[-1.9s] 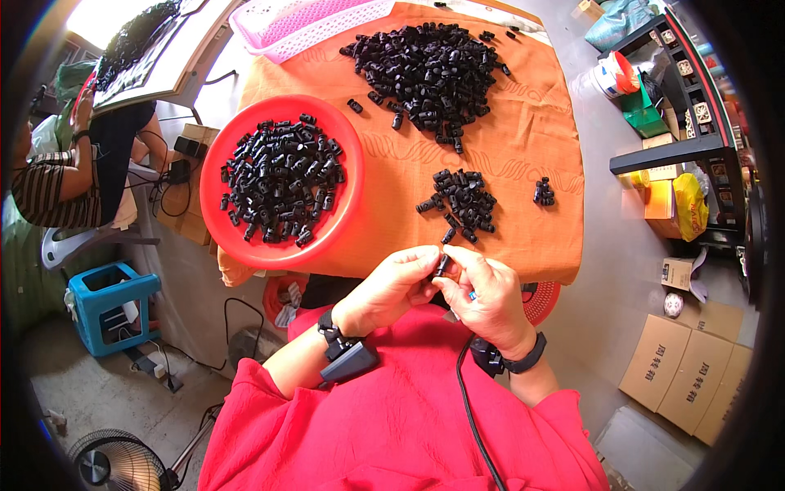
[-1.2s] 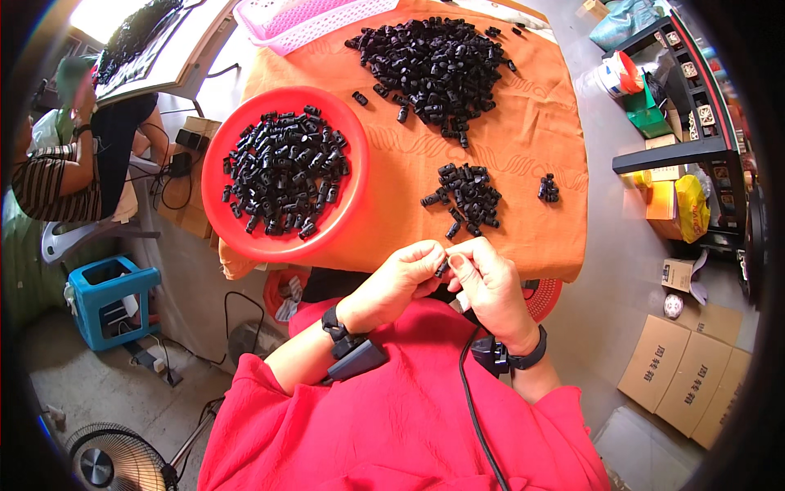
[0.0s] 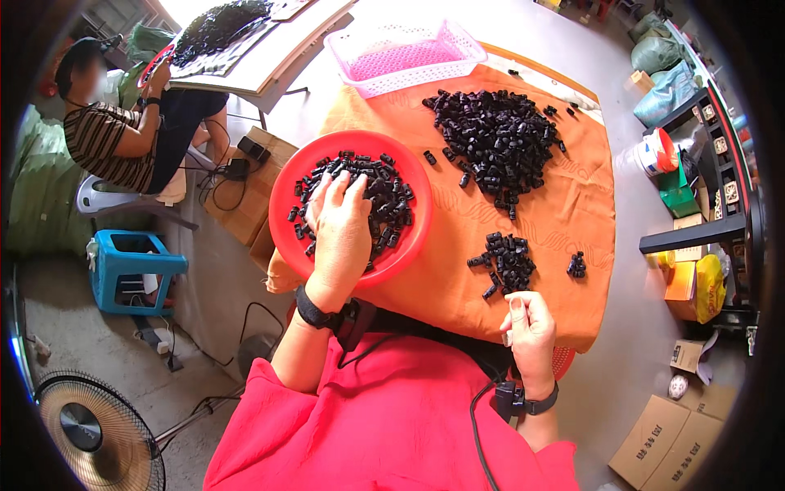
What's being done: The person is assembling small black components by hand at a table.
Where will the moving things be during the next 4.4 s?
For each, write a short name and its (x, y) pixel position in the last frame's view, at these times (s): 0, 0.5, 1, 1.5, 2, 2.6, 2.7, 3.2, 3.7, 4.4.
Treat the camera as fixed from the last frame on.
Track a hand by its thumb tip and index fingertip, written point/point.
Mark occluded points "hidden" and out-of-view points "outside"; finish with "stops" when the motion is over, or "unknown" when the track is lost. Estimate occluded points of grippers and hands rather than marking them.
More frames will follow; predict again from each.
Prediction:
small black plastic component: (476, 261) (476, 261) (491, 295) (490, 307) (488, 312) stops
small metal blade tool with blue grip: (507, 336) (505, 338) (502, 338) (495, 345) (499, 346) (490, 351) (489, 351) (490, 349) (483, 328) (479, 325)
left hand: (364, 203)/(364, 183) (471, 266)/(469, 248) (485, 293)/(487, 302) (480, 295)/(484, 303) (484, 305)/(479, 316) (483, 310)/(484, 319) (482, 309)/(486, 321) (482, 307)/(486, 319) (480, 305)/(484, 319) (476, 306)/(480, 318)
right hand: (515, 298)/(507, 302) (512, 300)/(508, 302) (505, 304)/(506, 293) (479, 322)/(495, 297) (481, 322)/(491, 305) (494, 312)/(491, 315) (493, 312)/(490, 316) (491, 315)/(488, 312) (501, 297)/(504, 286) (497, 302)/(500, 291)

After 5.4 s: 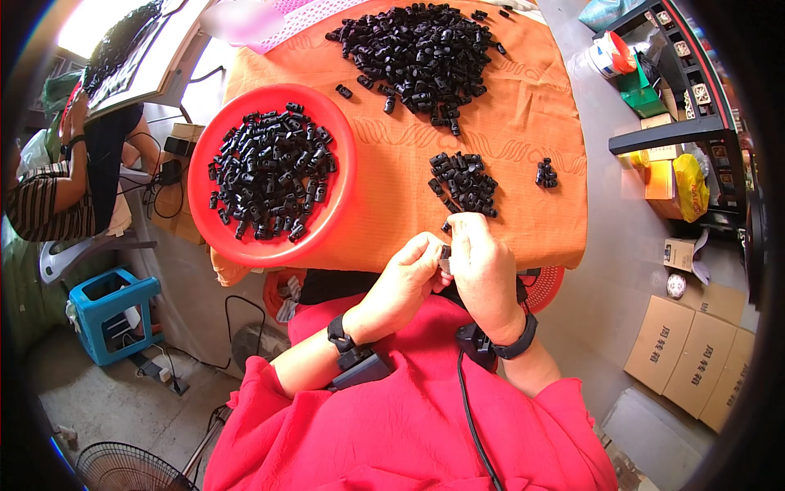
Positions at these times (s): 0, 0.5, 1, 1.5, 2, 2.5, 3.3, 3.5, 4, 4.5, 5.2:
small black plastic component: (435, 187) (435, 187) (435, 187) (435, 187) (435, 187) (435, 187) (435, 187) (435, 187) (435, 190) (435, 193) (452, 234)
small metal blade tool with blue grip: (445, 265) (444, 264) (447, 267) (446, 266) (445, 265) (445, 267) (451, 286) (450, 291) (480, 269) (482, 267) (463, 287)
left hand: (436, 243)/(443, 258) (433, 242)/(442, 257) (438, 245)/(444, 258) (440, 249)/(442, 259) (440, 248)/(441, 259) (440, 249)/(442, 260) (436, 248)/(443, 259) (436, 249)/(439, 261) (426, 187)/(441, 202) (441, 199)/(425, 186) (438, 227)/(452, 221)
right hand: (457, 234)/(458, 223) (458, 235)/(458, 222) (463, 233)/(460, 221) (460, 238)/(459, 228) (464, 229)/(459, 223) (459, 238)/(458, 226) (449, 248)/(448, 243) (443, 254)/(446, 256) (482, 229)/(480, 235) (485, 230)/(483, 235) (458, 249)/(464, 242)

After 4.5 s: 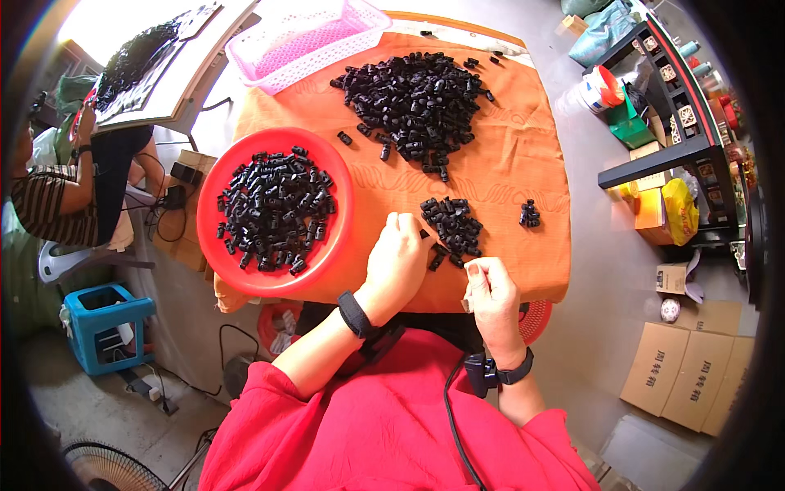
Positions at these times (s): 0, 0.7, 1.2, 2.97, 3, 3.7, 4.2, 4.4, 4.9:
small black plastic component: (424, 234) (439, 272) (434, 281) (432, 291) stops
small metal blade tool with blue grip: (467, 302) (449, 320) (453, 320) (464, 321) (463, 321) (434, 302) stops
left hand: (430, 240)/(415, 228) (426, 265)/(439, 260) (424, 272)/(433, 278) (424, 280)/(432, 291) (424, 280)/(432, 291) (423, 280)/(433, 288) (424, 282)/(433, 291) stops
right hand: (470, 268)/(468, 273) (444, 285)/(450, 279) (435, 296)/(444, 272) (434, 308)/(439, 280) (434, 308)/(439, 280) (446, 269)/(447, 255) (447, 269)/(448, 255) (445, 271)/(445, 257) (451, 269)/(447, 257)

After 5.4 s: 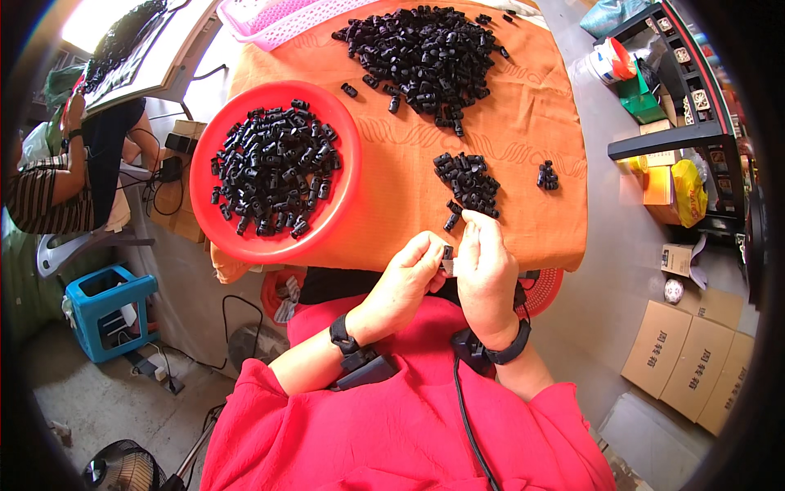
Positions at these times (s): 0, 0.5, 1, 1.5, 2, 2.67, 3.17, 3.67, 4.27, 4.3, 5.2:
small black plastic component: (448, 253) (443, 256) (439, 254) (440, 263) (441, 260) (424, 230) hidden hidden hidden hidden hidden
small black plastic component: (451, 222) (451, 222) (451, 222) (451, 222) (451, 222) (451, 222) (424, 201) (392, 177) (408, 211) (420, 221) (447, 265)
small metal blade tool with blue grip: (449, 266) (462, 268) (458, 276) (454, 293) (458, 291) (503, 279) (500, 276) (499, 273) (492, 270) (490, 270) (468, 298)
left hand: (440, 245)/(445, 258) (439, 242)/(443, 256) (437, 243)/(440, 257) (441, 247)/(440, 263) (437, 245)/(444, 265) (433, 197)/(448, 215) (456, 230)/(441, 213) (387, 184)/(386, 179) (395, 202)/(405, 202) (416, 215)/(429, 219) (441, 255)/(454, 262)
right hand: (470, 236)/(470, 218) (481, 230)/(475, 216) (464, 234)/(457, 223) (446, 254)/(447, 254) (453, 247)/(449, 253) (506, 228)/(497, 235) (506, 229)/(494, 233) (500, 226)/(492, 230) (491, 230)/(484, 232) (489, 231)/(482, 232) (463, 254)/(459, 252)

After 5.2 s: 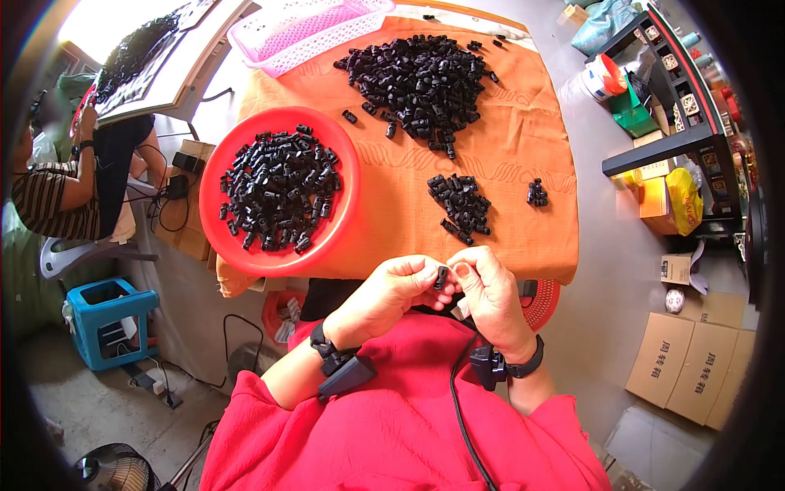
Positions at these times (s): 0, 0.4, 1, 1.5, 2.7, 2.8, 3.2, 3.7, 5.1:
small metal blade tool with blue grip: (461, 309) (462, 311) (464, 311) (456, 317) (454, 316) (454, 314) (450, 301) (441, 291) (439, 288)
right hand: (455, 268)/(452, 266) (436, 296)/(445, 258) (433, 296)/(442, 267) (451, 274)/(448, 279) (449, 274)/(446, 278) (450, 272)/(447, 273) (456, 264)/(455, 259) stops

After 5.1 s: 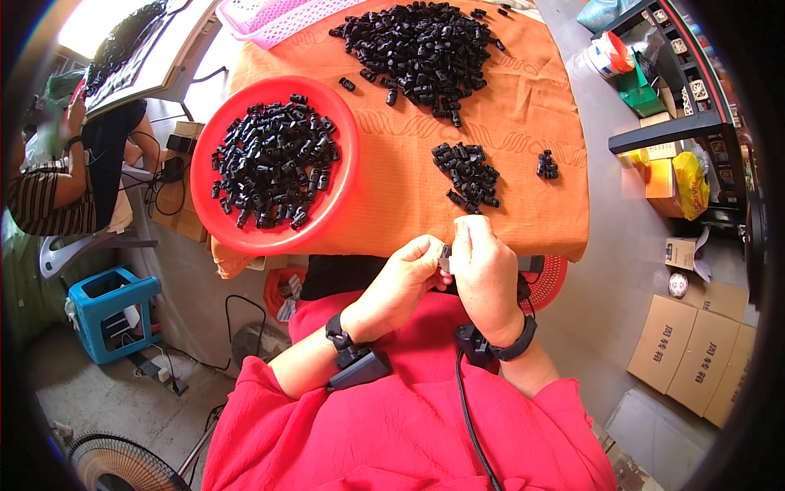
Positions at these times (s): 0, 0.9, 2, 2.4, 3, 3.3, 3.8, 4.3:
small black plastic component: (454, 196) (454, 196) (457, 213) (459, 219) (458, 220) (455, 233) (451, 235) hidden
small metal blade tool with blue grip: (445, 264) (447, 282) (508, 242) (493, 247) (470, 265) (471, 265) (466, 268) (484, 259)
left hand: (440, 248)/(444, 258) (438, 252)/(447, 258) (455, 208)/(448, 197) (454, 202)/(461, 218) (446, 212)/(453, 224) (448, 218)/(453, 232) (445, 221)/(451, 235) (308, 160)/(306, 158)
right hand: (461, 234)/(462, 228) (444, 246)/(451, 245) (508, 203)/(503, 211) (489, 207)/(485, 210) (456, 229)/(465, 215) (463, 221)/(461, 224) (460, 223)/(458, 226) (481, 216)/(476, 215)

